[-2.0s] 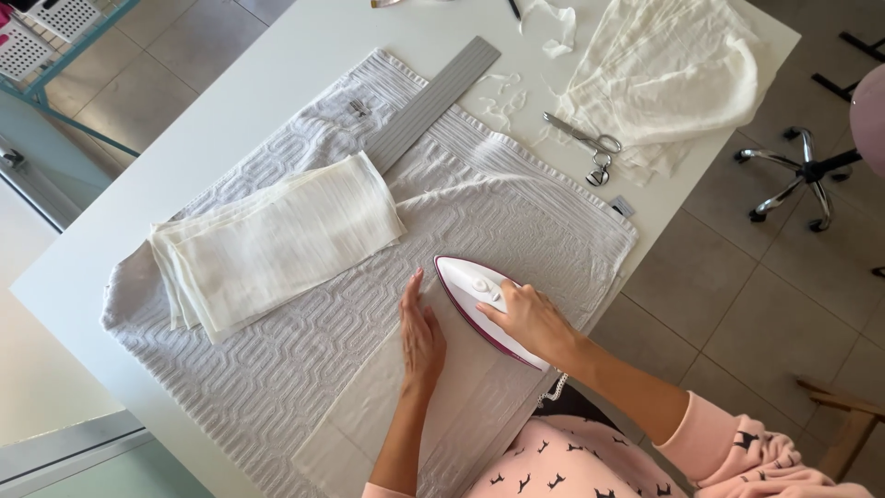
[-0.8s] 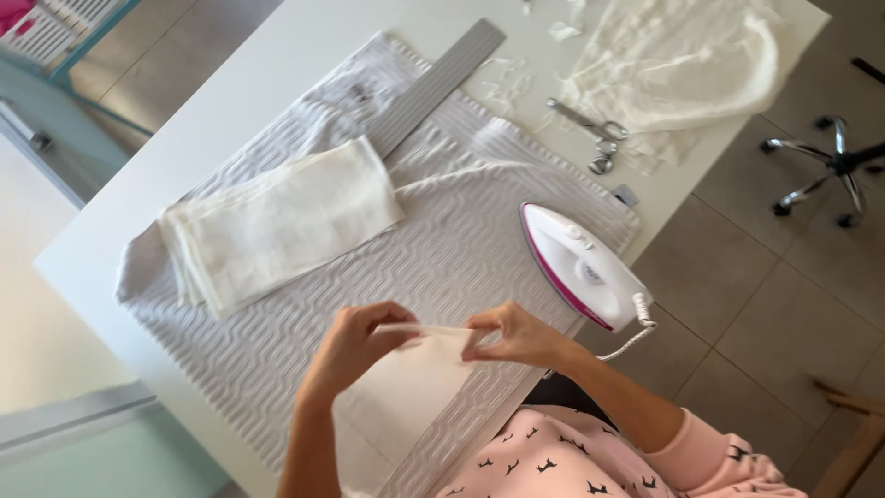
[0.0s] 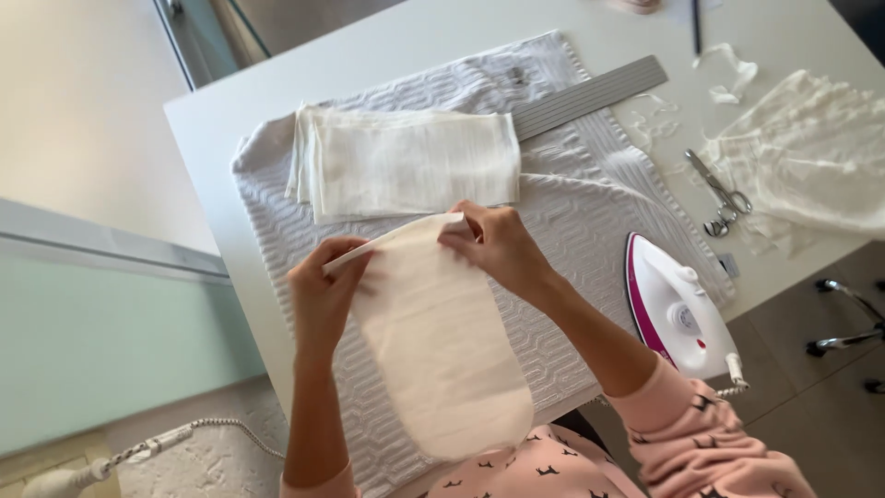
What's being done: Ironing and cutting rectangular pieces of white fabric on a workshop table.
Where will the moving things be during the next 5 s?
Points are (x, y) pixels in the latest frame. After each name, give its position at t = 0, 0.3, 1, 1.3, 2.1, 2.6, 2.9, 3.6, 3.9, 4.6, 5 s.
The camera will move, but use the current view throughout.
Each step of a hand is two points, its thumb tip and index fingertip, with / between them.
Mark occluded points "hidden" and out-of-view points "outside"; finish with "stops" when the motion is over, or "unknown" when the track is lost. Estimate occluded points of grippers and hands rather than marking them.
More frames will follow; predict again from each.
white and magenta iron: (678, 310) (678, 310) (678, 310) (678, 310) (688, 323) (643, 329) (583, 356) (562, 354) (543, 363) (503, 386) (487, 388)
white rectangular fabric piece: (440, 339) (428, 308) (425, 275) (437, 295) (449, 313) (439, 302) (427, 300) (423, 297) (421, 294) (416, 288) (416, 288)
left hand: (373, 253)/(368, 246) (364, 222)/(359, 218) (493, 403)/(489, 376) (514, 399)/(510, 383) (521, 391)/(513, 388) (515, 382)/(501, 373) (502, 381)/(490, 364) (444, 413)/(439, 412) (440, 412)/(428, 407) (399, 423)/(395, 419) (388, 425)/(382, 419)
right hand: (437, 243)/(448, 230) (408, 211)/(420, 200) (524, 373)/(509, 361) (527, 385)/(525, 379) (621, 318)/(638, 305) (643, 349)/(663, 345) (576, 392)/(596, 370) (556, 384)/(575, 364) (537, 394)/(553, 371) (491, 420)/(505, 391) (481, 423)/(492, 391)

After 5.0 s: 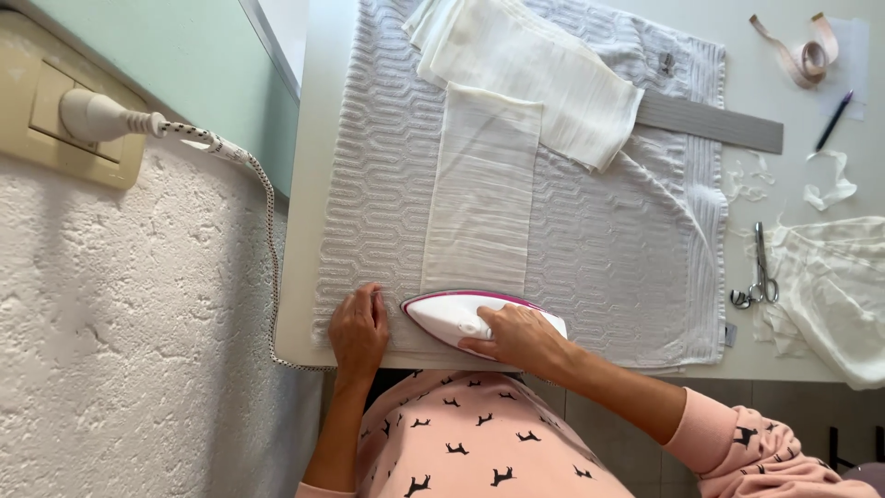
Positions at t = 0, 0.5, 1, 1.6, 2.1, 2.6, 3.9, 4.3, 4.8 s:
white and magenta iron: (481, 324) (509, 331) (544, 341) (520, 332) (493, 328) (597, 335) (620, 332) stops
white rectangular fabric piece: (483, 194) (487, 198) (486, 202) (491, 205) (491, 205) (491, 205) (507, 108) (538, 94) (554, 95)
white rectangular fabric piece: (835, 299) (835, 299) (835, 299) (835, 299) (835, 299) (835, 299) (835, 299) (835, 299) (871, 343)
left hand: (381, 298)/(380, 290) (433, 339)/(431, 308) (444, 345)/(433, 309) (403, 338)/(382, 304) (402, 333)/(380, 301) (433, 271)/(412, 243) (413, 123)/(399, 110) (471, 5)/outside (655, 80)/(697, 13)
right hand: (464, 346)/(485, 328) (482, 353)/(512, 338) (527, 355)/(550, 349) (502, 350)/(523, 336) (473, 349)/(495, 332) (584, 333)/(605, 339) (618, 74)/(624, 72) (653, 111)/(654, 110) (801, 306)/(834, 315)

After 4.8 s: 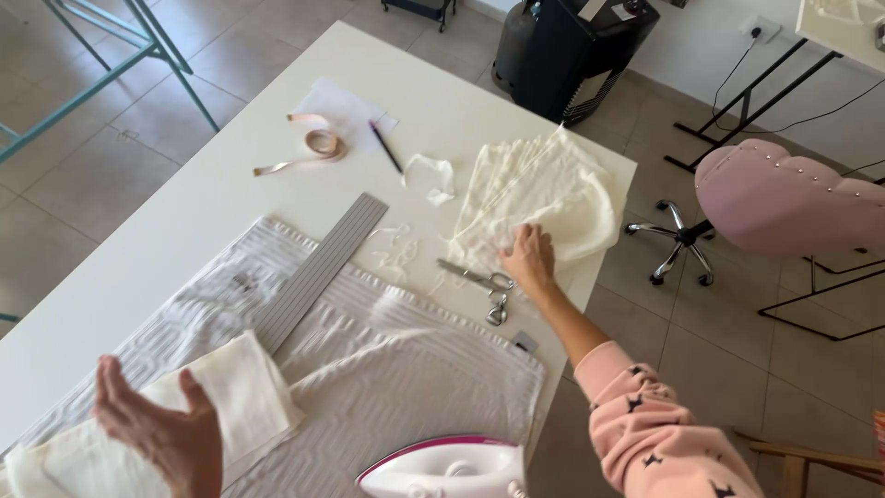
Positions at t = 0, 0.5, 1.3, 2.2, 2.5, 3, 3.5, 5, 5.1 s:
white rectangular fabric piece: (553, 219) (553, 213) (513, 462) outside outside outside outside outside outside
metal scissors: (478, 279) (478, 279) (478, 279) (478, 279) (478, 279) (478, 279) (491, 261) outside outside
left hand: (186, 378)/(113, 359) (271, 354)/(218, 322) outside/(457, 482) outside outside outside outside outside outside
right hand: (506, 248)/(521, 232) (526, 234)/(522, 235) (518, 324)/(477, 322) outside (355, 414)/(351, 432) (498, 273)/(496, 267) (503, 268)/(506, 252) outside outside

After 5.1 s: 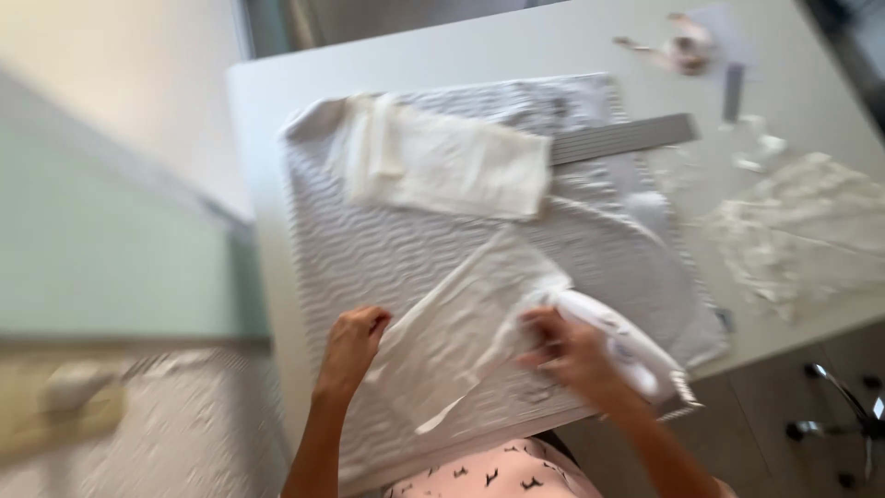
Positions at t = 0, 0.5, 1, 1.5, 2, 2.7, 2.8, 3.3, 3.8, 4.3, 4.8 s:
white and magenta iron: (619, 343) (619, 343) (619, 343) (666, 350) (474, 310) (443, 339) (415, 376) (389, 383) (435, 365) (472, 303) (529, 286)
white rectangular fabric piece: (465, 326) (465, 326) (465, 326) (466, 335) (446, 329) (442, 318) (442, 318) (442, 318) (449, 312) (441, 329) (448, 329)
metal scissors: (531, 340) (798, 281) (773, 268) stops
left hand: (387, 323)/(389, 317) (677, 196)/(690, 191) (505, 250)/(512, 234) (373, 380)/(352, 365) (380, 345)/(368, 348) (311, 371)/(290, 356) (308, 375)/(287, 359) (304, 376)/(285, 358) (384, 361)/(356, 334) (419, 359)/(379, 332) (419, 364)/(376, 336)
right hand: (522, 371)/(523, 323) (778, 308)/(801, 278) (686, 281)/(687, 270) (663, 336)/(669, 318) (461, 306)/(486, 313) (434, 336)/(458, 339) (400, 380)/(423, 366) (383, 392)/(410, 382) (418, 363)/(444, 358) (459, 302)/(489, 304) (521, 272)/(538, 283)

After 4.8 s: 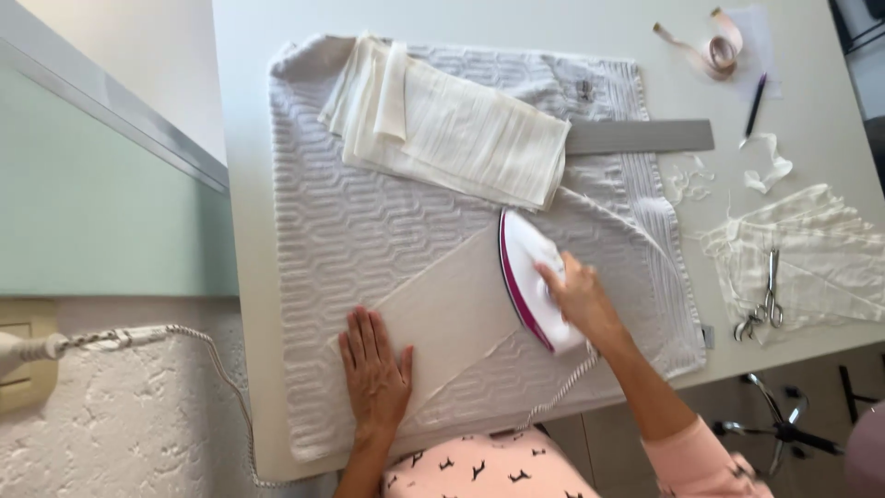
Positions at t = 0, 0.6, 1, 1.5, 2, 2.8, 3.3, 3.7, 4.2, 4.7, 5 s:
white and magenta iron: (542, 282) (587, 299) (475, 334) (613, 286) (626, 284) stops
white rectangular fabric piece: (451, 315) (458, 308) (466, 295) (467, 310) (455, 317) (475, 255) (422, 283) (405, 309) (408, 290) stops
left hand: (412, 346)/(371, 313) (412, 344)/(372, 312) (408, 344)/(368, 313) (400, 329)/(363, 297) (390, 320)/(381, 317) (360, 232)/(367, 230) (335, 216)/(346, 211) (409, 393)/(416, 381) (485, 397)/(478, 383) (493, 378)/(486, 380) (493, 370)/(482, 375)
right hand: (535, 266)/(549, 279) (584, 287)/(592, 294) (475, 332)/(492, 318) (611, 271)/(631, 261) (476, 243)/(456, 224) (598, 256)/(603, 248) (441, 397)/(438, 395) (493, 383)/(485, 380) (498, 373)/(494, 374) (502, 369)/(502, 362) (501, 367)/(503, 358)

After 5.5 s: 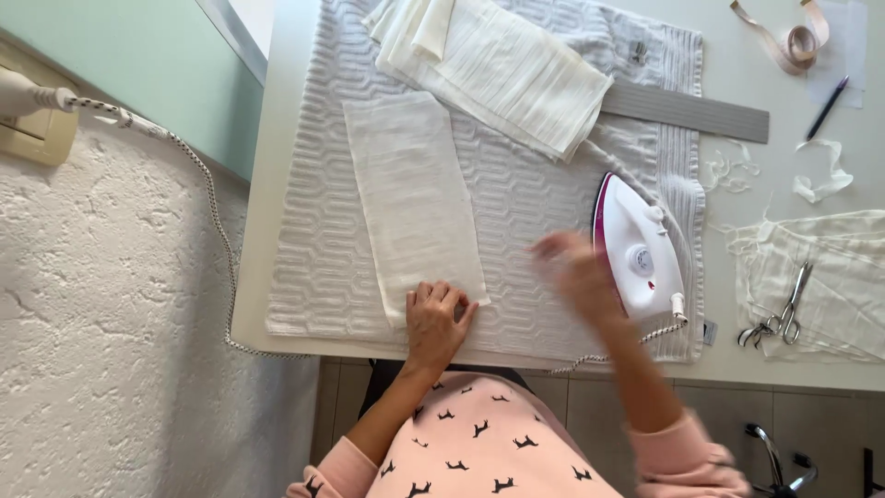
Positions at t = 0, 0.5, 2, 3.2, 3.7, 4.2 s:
white and magenta iron: (637, 249) (619, 266) (509, 302) (455, 314) (454, 315) (444, 315)
left hand: (479, 301)/(464, 305) (477, 300)/(461, 303) (389, 320)/(381, 322) unknown
right hand: (542, 264)/(546, 248) (605, 254)/(626, 270) (496, 326)/(516, 303) (442, 338)/(465, 316) (441, 338)/(465, 318) (425, 336)/(455, 318)

